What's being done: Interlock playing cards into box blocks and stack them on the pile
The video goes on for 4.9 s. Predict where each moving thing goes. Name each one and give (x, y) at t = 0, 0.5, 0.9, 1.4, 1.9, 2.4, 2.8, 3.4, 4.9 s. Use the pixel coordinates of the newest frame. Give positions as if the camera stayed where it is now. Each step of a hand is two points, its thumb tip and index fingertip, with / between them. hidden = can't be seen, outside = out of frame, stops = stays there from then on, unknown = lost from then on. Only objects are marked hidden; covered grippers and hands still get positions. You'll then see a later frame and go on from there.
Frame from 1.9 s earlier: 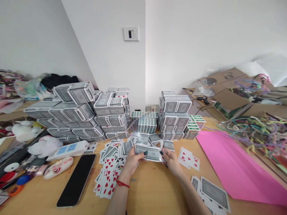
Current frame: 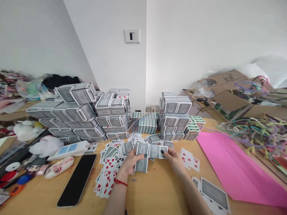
interlocked gray-backed playing card assembly: (142, 156) (141, 156) (140, 155) (132, 157) (128, 160) (133, 156) (140, 153) (141, 153) (144, 158)
gray-backed red-suit playing card: (160, 152) (161, 152) (166, 150) (165, 149) (163, 150) (165, 147) (167, 144) (165, 147) (161, 153)
left hand: (146, 156)/(146, 153) (145, 153)/(144, 150) (143, 152)/(142, 148) (133, 153)/(133, 147) (130, 150)/(134, 147) (134, 152)/(134, 149) (143, 150)/(141, 148) (143, 150)/(141, 146) (147, 155)/(145, 149)
right hand: (163, 152)/(161, 150) (163, 153)/(163, 153) (171, 148)/(172, 151) (169, 148)/(169, 150) (167, 148)/(167, 150) (170, 147)/(169, 148) (172, 146)/(171, 146) (169, 147)/(168, 147) (163, 151)/(165, 155)

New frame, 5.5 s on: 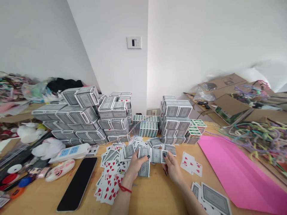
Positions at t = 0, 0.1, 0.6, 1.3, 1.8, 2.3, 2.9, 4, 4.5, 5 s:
left hand: (148, 157)/(147, 153) (149, 156)/(147, 152) (150, 157)/(147, 153) (153, 159)/(151, 154) (151, 158)/(149, 153) (150, 153)/(150, 153) (149, 153)/(150, 152) (147, 152)/(148, 150) stops

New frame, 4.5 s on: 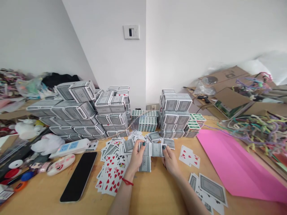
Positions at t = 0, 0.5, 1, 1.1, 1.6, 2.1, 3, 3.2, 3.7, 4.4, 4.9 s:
interlocked gray-backed playing card assembly: (146, 156) (147, 157) (147, 158) (147, 158) (143, 145) (151, 149) (146, 144) (145, 143) (144, 144) (148, 144) (148, 144)
gray-backed red-suit playing card: (157, 150) (157, 150) (157, 151) (157, 151) (157, 147) (158, 158) (157, 149) (156, 147) (155, 148) (157, 147) (158, 146)
left hand: (145, 145)/(145, 144) (145, 146)/(145, 144) (146, 146)/(146, 144) (146, 146)/(146, 144) (136, 143)/(140, 139) (144, 147)/(142, 138) (151, 150)/(147, 143) (149, 148)/(145, 141) (149, 150)/(144, 140) (151, 150)/(146, 142) (152, 150)/(147, 143)
right hand: (163, 148)/(162, 152) (163, 149)/(161, 151) (161, 150)/(160, 153) (161, 150)/(160, 153) (164, 150)/(161, 149) (162, 150)/(158, 148) (162, 147)/(159, 147) (163, 147)/(159, 147) (161, 148)/(157, 148) (163, 149)/(161, 148) (167, 146)/(162, 146)

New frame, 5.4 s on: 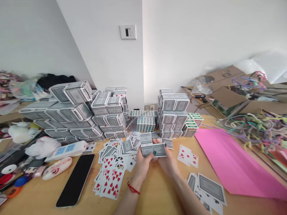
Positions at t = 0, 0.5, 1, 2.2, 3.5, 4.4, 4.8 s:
interlocked gray-backed playing card assembly: (150, 147) (151, 147) (148, 146) (135, 140) (144, 145) (145, 153) (145, 153)
gray-backed spade face card: (147, 151) (147, 151) (147, 151) (147, 151) (164, 143) (166, 172) (166, 171)
left hand: (154, 153)/(148, 143) (154, 153)/(149, 144) (152, 151)/(144, 142) (136, 145)/(133, 142) (140, 146)/(137, 139) (144, 146)/(144, 140) (145, 147)/(145, 140)
right hand: (165, 146)/(158, 140) (166, 147)/(159, 142) (162, 149)/(157, 153) (155, 152)/(156, 144) (171, 143)/(170, 143) (161, 147)/(163, 157) (160, 147)/(162, 156)

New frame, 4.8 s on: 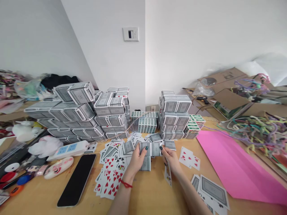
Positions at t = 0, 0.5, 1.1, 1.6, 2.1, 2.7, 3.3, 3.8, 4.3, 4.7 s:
interlocked gray-backed playing card assembly: (147, 154) (144, 146) (142, 145) (142, 145) (142, 145) (142, 146) (143, 147) (143, 147) (145, 148) (146, 148)
gray-backed spade face card: (168, 173) (159, 152) (156, 150) (156, 151) (155, 151) (153, 155) (153, 156) (153, 154) (152, 156) (152, 157)
left hand: (146, 148)/(146, 141) (142, 145)/(138, 137) (139, 144)/(137, 138) (137, 143)/(135, 137) (136, 143)/(134, 136) (137, 143)/(134, 136) (139, 144)/(136, 137) (139, 144)/(136, 137) (141, 145)/(138, 138) (142, 145)/(139, 138)
right hand: (162, 148)/(164, 157) (164, 152)/(162, 144) (161, 150)/(160, 151) (160, 151)/(159, 151) (160, 151)/(159, 152) (158, 154)/(157, 156) (158, 155)/(157, 157) (158, 153)/(160, 159) (157, 154)/(156, 160) (155, 155)/(157, 162)

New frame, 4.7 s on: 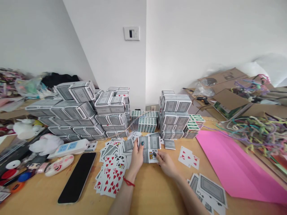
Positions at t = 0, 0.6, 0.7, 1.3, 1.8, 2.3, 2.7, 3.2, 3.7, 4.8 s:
interlocked gray-backed playing card assembly: (146, 148) (154, 142) (154, 143) (153, 143) (154, 144) (155, 144) (155, 145) (155, 145) (154, 141) (152, 139)
gray-backed spade face card: (152, 156) (158, 149) (158, 150) (159, 149) (159, 151) (159, 151) (159, 152) (160, 151) (160, 145) (159, 144)
left hand: (142, 144)/(139, 137) (145, 149)/(148, 144) (146, 150)/(150, 145) (148, 152)/(151, 145) (149, 154)/(153, 146) (148, 152)/(152, 147) (148, 152)/(151, 149) (149, 152)/(150, 151) (150, 150)/(149, 149) (150, 149)/(148, 150)
right hand: (155, 154)/(157, 161) (162, 148)/(161, 155) (162, 148)/(161, 155) (163, 148)/(164, 155) (160, 149)/(162, 157) (160, 149)/(160, 155) (160, 150)/(161, 157) (160, 150)/(161, 156) (160, 149)/(158, 148) (159, 151)/(159, 142)

